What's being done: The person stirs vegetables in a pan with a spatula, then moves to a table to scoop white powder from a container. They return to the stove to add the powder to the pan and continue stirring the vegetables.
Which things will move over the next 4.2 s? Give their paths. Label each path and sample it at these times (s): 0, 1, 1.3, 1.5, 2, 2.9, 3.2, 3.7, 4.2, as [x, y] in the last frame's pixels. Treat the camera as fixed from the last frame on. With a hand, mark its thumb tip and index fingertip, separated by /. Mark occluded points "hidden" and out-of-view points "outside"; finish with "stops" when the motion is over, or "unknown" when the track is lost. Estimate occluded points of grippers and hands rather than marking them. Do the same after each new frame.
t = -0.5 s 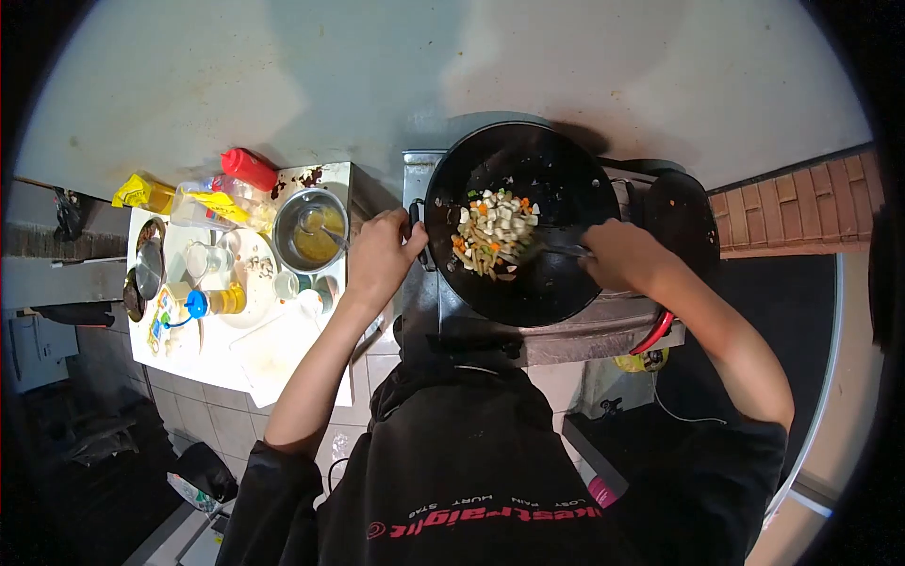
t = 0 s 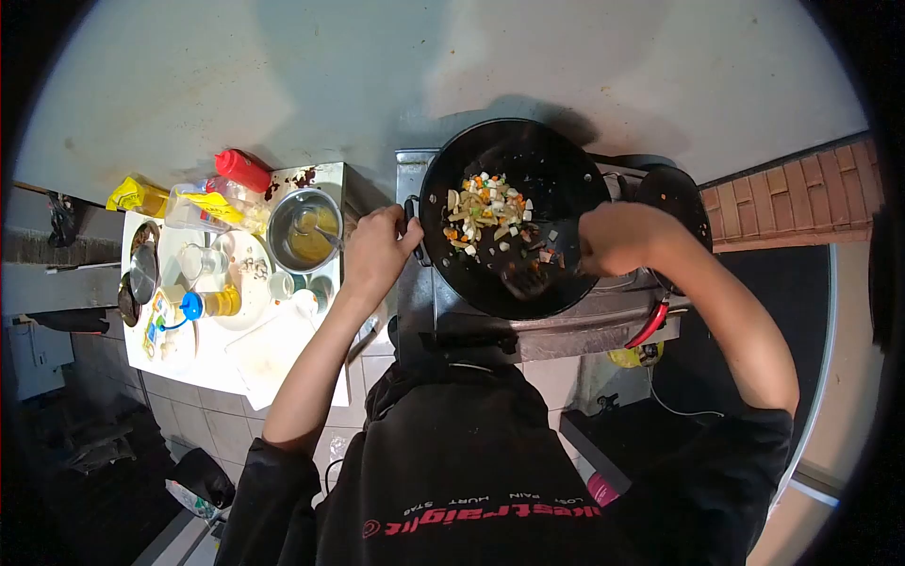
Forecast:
slotted metal spatula: [554, 266] [538, 165] [515, 187] [575, 204] [548, 268] [553, 177] [514, 188] [581, 200] [552, 266]
chopped mixed vegetables: [488, 214] [486, 218] [492, 234] [501, 239] [492, 222] [490, 221] [495, 236] [505, 248] [492, 226]
right hand: [584, 253]/[591, 247] [586, 159]/[564, 148] [581, 170]/[555, 159] [617, 192]/[609, 182] [581, 255]/[591, 247] [597, 178]/[590, 167] [565, 168]/[550, 157] [621, 193]/[619, 186] [590, 253]/[595, 246]

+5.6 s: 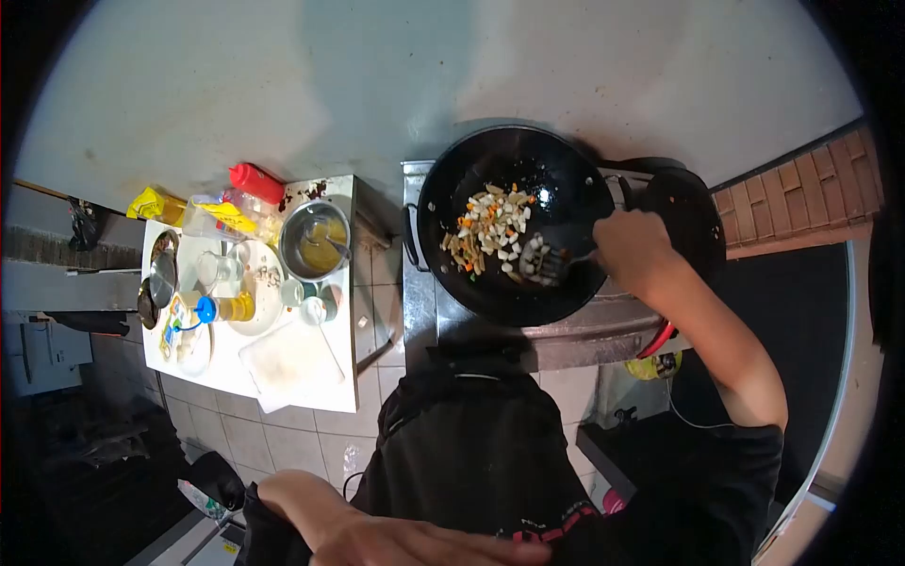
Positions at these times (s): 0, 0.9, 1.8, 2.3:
slotted metal spatula: [568, 262] [540, 258] [508, 210] [521, 257]
left hand: outside [391, 221]/[384, 215] [410, 223]/[394, 229] [413, 226]/[396, 230]
right hand: [609, 244]/[607, 241] [586, 236]/[586, 232] [575, 203]/[556, 190] [553, 328]/[548, 290]

